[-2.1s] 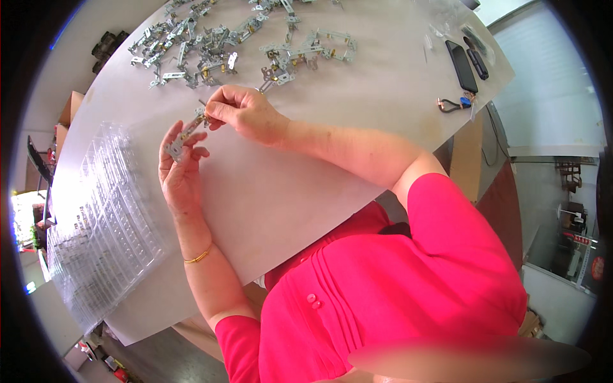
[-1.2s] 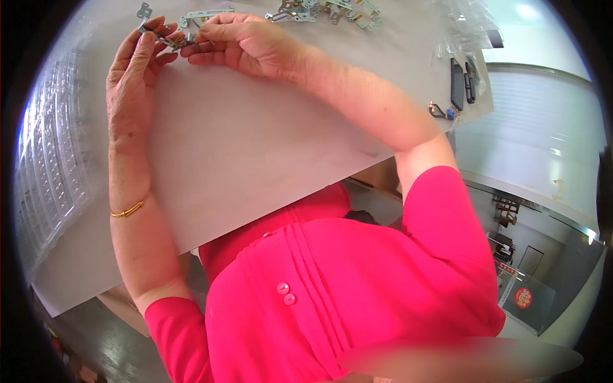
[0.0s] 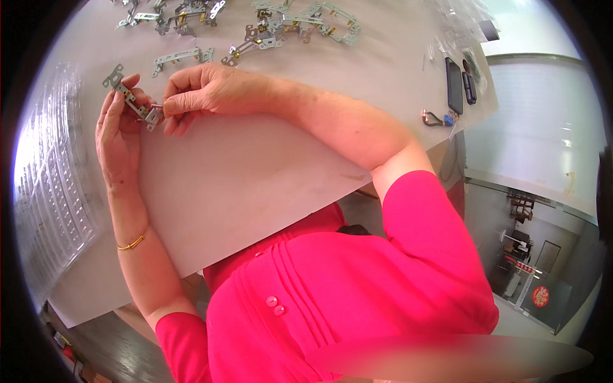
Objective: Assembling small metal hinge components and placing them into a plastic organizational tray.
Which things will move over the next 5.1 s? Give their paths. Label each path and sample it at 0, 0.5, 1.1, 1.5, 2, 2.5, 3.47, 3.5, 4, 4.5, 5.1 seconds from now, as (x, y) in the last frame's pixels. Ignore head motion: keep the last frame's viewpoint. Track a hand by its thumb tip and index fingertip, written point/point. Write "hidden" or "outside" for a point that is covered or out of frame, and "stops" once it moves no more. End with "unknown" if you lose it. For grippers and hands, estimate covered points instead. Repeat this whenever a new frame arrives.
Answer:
small silver metal hinge bracket: (132, 101) (138, 107) (165, 85) (166, 89) (163, 93) (189, 98) (175, 91) (175, 92) (181, 99) (176, 98) (175, 83)
thin metal pin tool: (158, 105) (156, 94) (175, 77) (178, 84) (177, 86) (187, 71) (181, 82) (180, 81) (184, 79) (182, 82) (190, 62)
left hand: (119, 93)/(138, 76) (129, 94)/(146, 81) (156, 88)/(169, 82) (159, 93)/(163, 83) (157, 95)/(161, 82) (184, 101)/(182, 91) (167, 95)/(164, 89) (169, 95)/(166, 89) (186, 101)/(174, 91) (182, 97)/(168, 84) (180, 99)/(182, 77)
right hand: (166, 104)/(165, 117) (166, 98)/(168, 107) (187, 81)/(186, 86) (186, 90)/(189, 93) (185, 93)/(183, 78) (191, 83)/(192, 78) (190, 85)/(189, 85) (191, 84)/(187, 84) (194, 78)/(186, 83) (190, 79)/(185, 84) (200, 64)/(197, 61)

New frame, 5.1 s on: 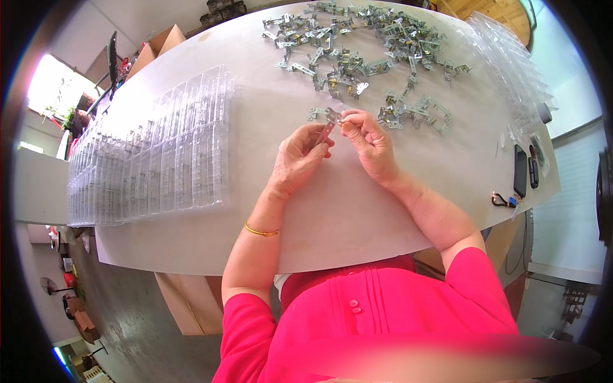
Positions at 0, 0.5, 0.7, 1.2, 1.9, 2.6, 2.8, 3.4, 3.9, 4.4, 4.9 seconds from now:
small silver metal hinge bracket: (326, 132) (322, 134) (324, 135) (301, 124) (297, 125) (229, 95) (155, 108) (153, 121) hidden hidden hidden
thin metal pin tool: (340, 122) (326, 139) (330, 132) (325, 140) (330, 138) (334, 133) (331, 136) (332, 137) (332, 141) (320, 158) (325, 148)
left hand: (327, 144)/(330, 129) (323, 144)/(317, 120) (324, 144)/(323, 121) (304, 133)/(297, 117) (298, 133)/(291, 126) (224, 108)/(221, 105) (153, 116)/(152, 117) (150, 127)/(151, 128) (154, 124)/(153, 124) (308, 101)/(306, 94) (323, 117)/(322, 111)
right hand: (347, 126)/(345, 123) (338, 143)/(335, 137) (338, 143)/(336, 137) (335, 142)/(336, 139) (338, 142)/(339, 140) (341, 136)/(341, 136) (340, 138)/(340, 137) (340, 140)/(341, 139) (342, 142)/(343, 141) (330, 157)/(331, 154) (329, 155)/(330, 154)

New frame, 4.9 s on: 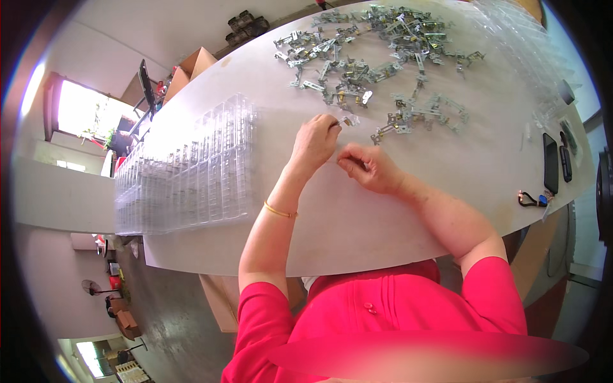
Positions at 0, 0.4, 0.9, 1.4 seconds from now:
small silver metal hinge bracket: (343, 122) (316, 136) (309, 139) (307, 141)
thin metal pin tool: (338, 160) (340, 137) (322, 135) (323, 135)
left hand: (337, 130)/(336, 124) (314, 139)/(323, 143) (307, 141)/(313, 145) (306, 143)/(309, 148)
right hand: (342, 166)/(343, 165) (349, 144)/(348, 144) (327, 138)/(327, 140) (328, 139)/(327, 137)

